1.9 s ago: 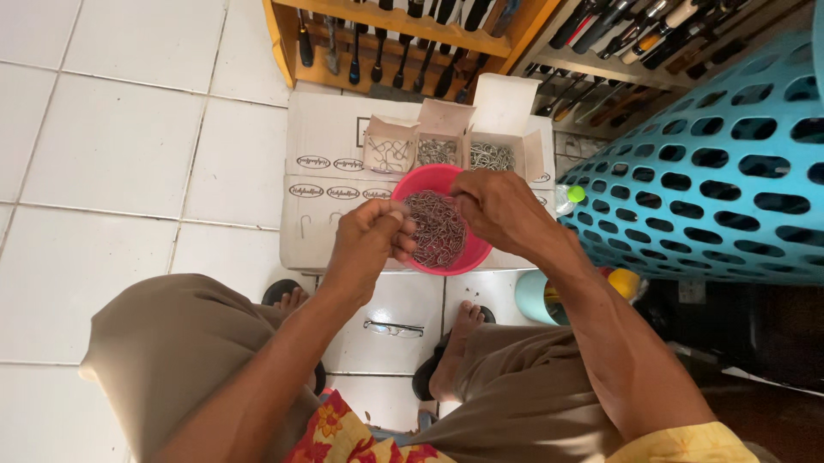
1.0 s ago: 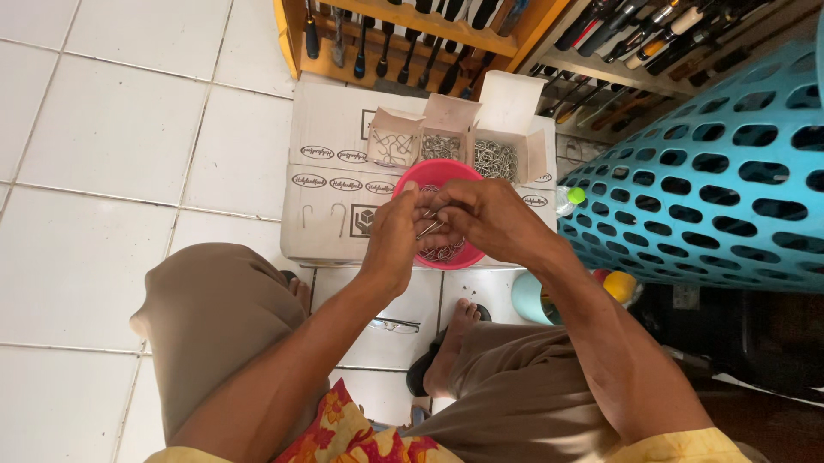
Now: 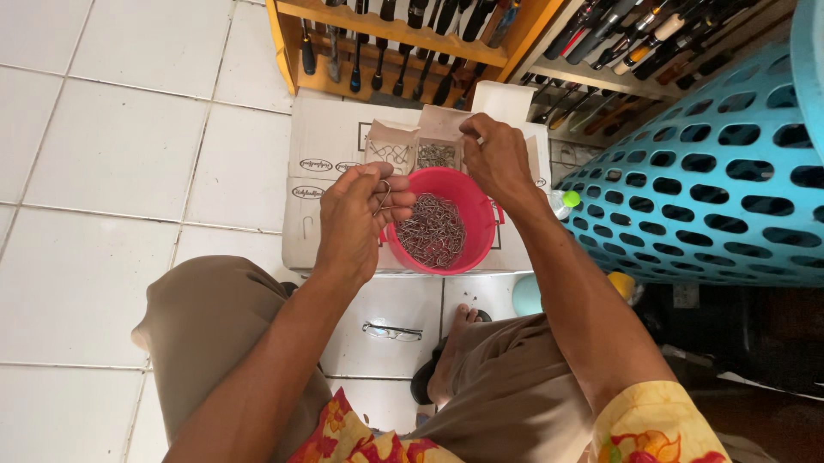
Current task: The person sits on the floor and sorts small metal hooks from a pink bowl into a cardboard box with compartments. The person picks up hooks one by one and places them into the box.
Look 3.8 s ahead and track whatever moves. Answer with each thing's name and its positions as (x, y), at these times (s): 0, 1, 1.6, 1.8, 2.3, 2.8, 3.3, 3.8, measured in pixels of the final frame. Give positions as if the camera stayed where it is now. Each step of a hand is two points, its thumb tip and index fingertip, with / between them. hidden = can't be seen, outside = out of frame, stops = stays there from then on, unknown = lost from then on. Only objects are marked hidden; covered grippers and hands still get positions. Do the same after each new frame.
large silver fishing hook: (382, 192) (388, 189) (392, 192) (393, 193) (390, 192) (397, 200) (419, 217) (417, 214)
small metal fishing hook: hidden hidden hidden hidden hidden (440, 209) (430, 213) (446, 186)
left hand: (373, 173)/(390, 170) (379, 171)/(398, 168) (384, 174)/(403, 172) (385, 174)/(404, 174) (382, 173)/(402, 171) (391, 182)/(409, 179) (413, 191)/(439, 199) (408, 190)/(429, 197)
right hand: (467, 138)/(461, 129) (445, 219)/(442, 217) (437, 222)/(440, 221) (428, 218)/(434, 219) (421, 226)/(419, 216) (461, 198)/(449, 199) (439, 207)/(425, 209) (477, 181)/(461, 172)

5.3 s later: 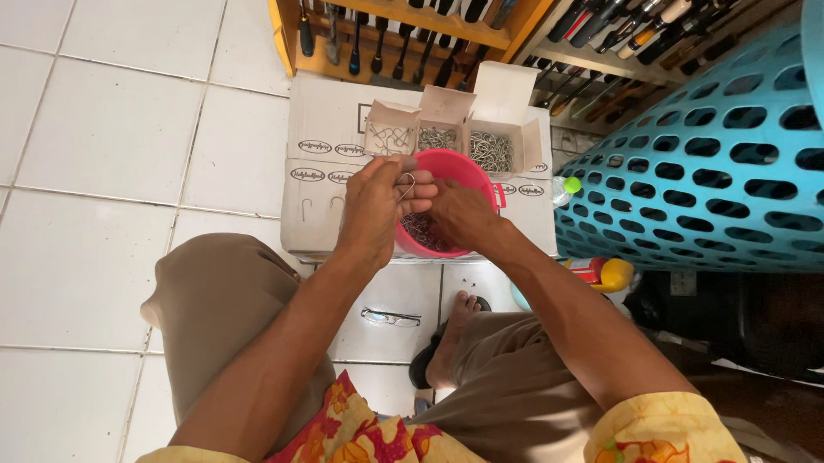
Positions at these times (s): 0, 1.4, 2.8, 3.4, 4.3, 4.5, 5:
small tangled metal hooks: hidden (451, 168) (452, 182) (455, 194) (459, 189) (457, 184) (445, 186)
left hand: (396, 159)/(417, 164) (398, 161)/(417, 167) (426, 187)/(433, 183) (441, 198)/(446, 191) (447, 203)/(450, 194) (450, 200)/(453, 196) (431, 189)/(446, 192)
right hand: (432, 221)/(430, 210) (457, 178)/(441, 168) (463, 181)/(450, 183) (459, 188)/(447, 180) (466, 172)/(454, 165) (467, 165)/(456, 156) (463, 183)/(452, 179)

